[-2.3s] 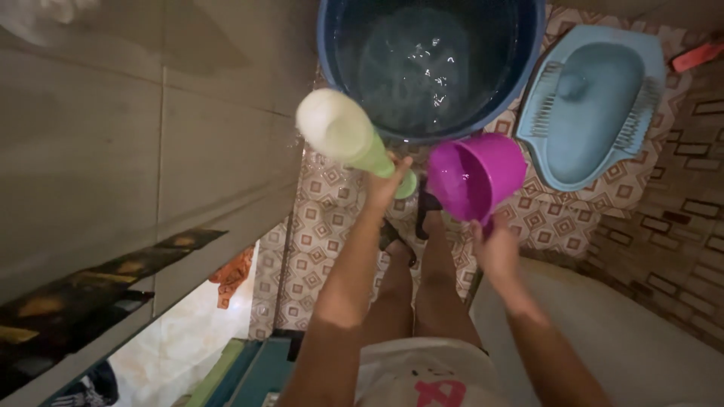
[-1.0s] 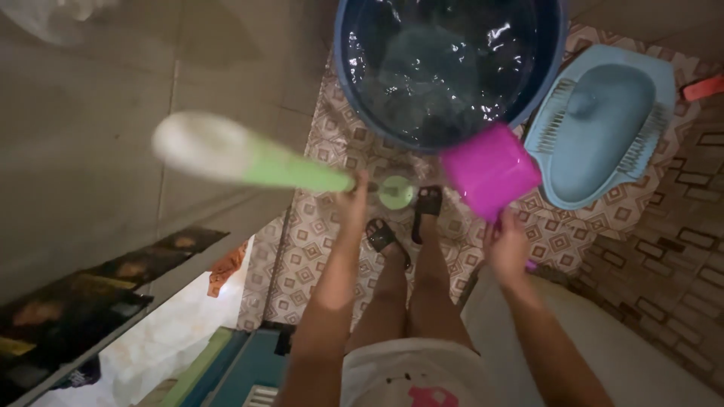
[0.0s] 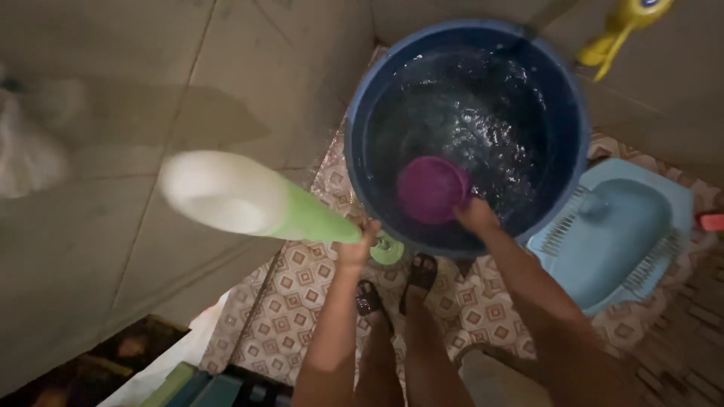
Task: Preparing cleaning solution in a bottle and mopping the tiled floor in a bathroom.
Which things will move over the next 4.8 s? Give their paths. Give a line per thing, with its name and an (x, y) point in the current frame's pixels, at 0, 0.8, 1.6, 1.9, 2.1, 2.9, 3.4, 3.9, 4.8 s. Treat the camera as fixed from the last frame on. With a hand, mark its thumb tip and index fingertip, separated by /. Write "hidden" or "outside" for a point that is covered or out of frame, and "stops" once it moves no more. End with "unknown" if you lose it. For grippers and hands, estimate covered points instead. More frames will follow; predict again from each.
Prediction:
green and white mop: (337, 228) (414, 308) (366, 294) (372, 298) (396, 325) (407, 324) (408, 337) (405, 341) (498, 277)
magenta plastic water dipper: (433, 190) (479, 343) (501, 391) (512, 390) (513, 396) (523, 396) (524, 396) (485, 295) (409, 284)
left hand: (377, 222)/(369, 229) (423, 315)/(421, 295) (403, 306)/(394, 282) (406, 328)/(398, 295) (413, 321)/(397, 289) (416, 342)/(410, 314) (419, 342)/(411, 321) (421, 355)/(418, 338) (358, 372)/(353, 333)
right hand: (452, 207)/(460, 204) (469, 327)/(465, 326) (494, 372)/(508, 376) (504, 376)/(520, 381) (505, 380)/(521, 385) (512, 384)/(532, 392) (511, 383)/(526, 376) (488, 298)/(520, 288) (438, 276)/(446, 271)

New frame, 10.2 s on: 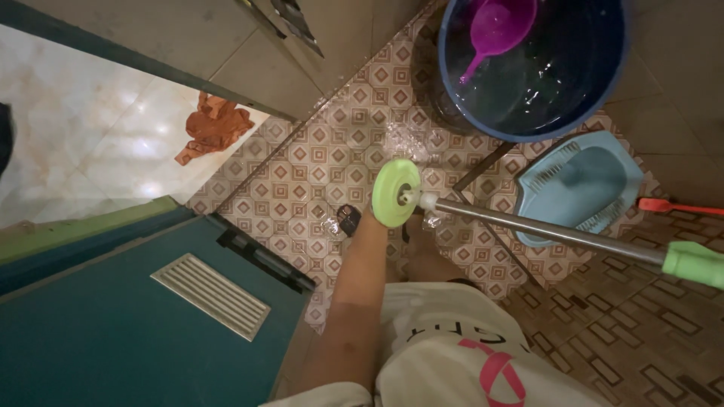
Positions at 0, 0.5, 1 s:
green and white mop: (566, 236) (555, 221) (503, 168)
left hand: (375, 175)/(403, 174) (334, 182)/(373, 175) (287, 219)/(316, 200)

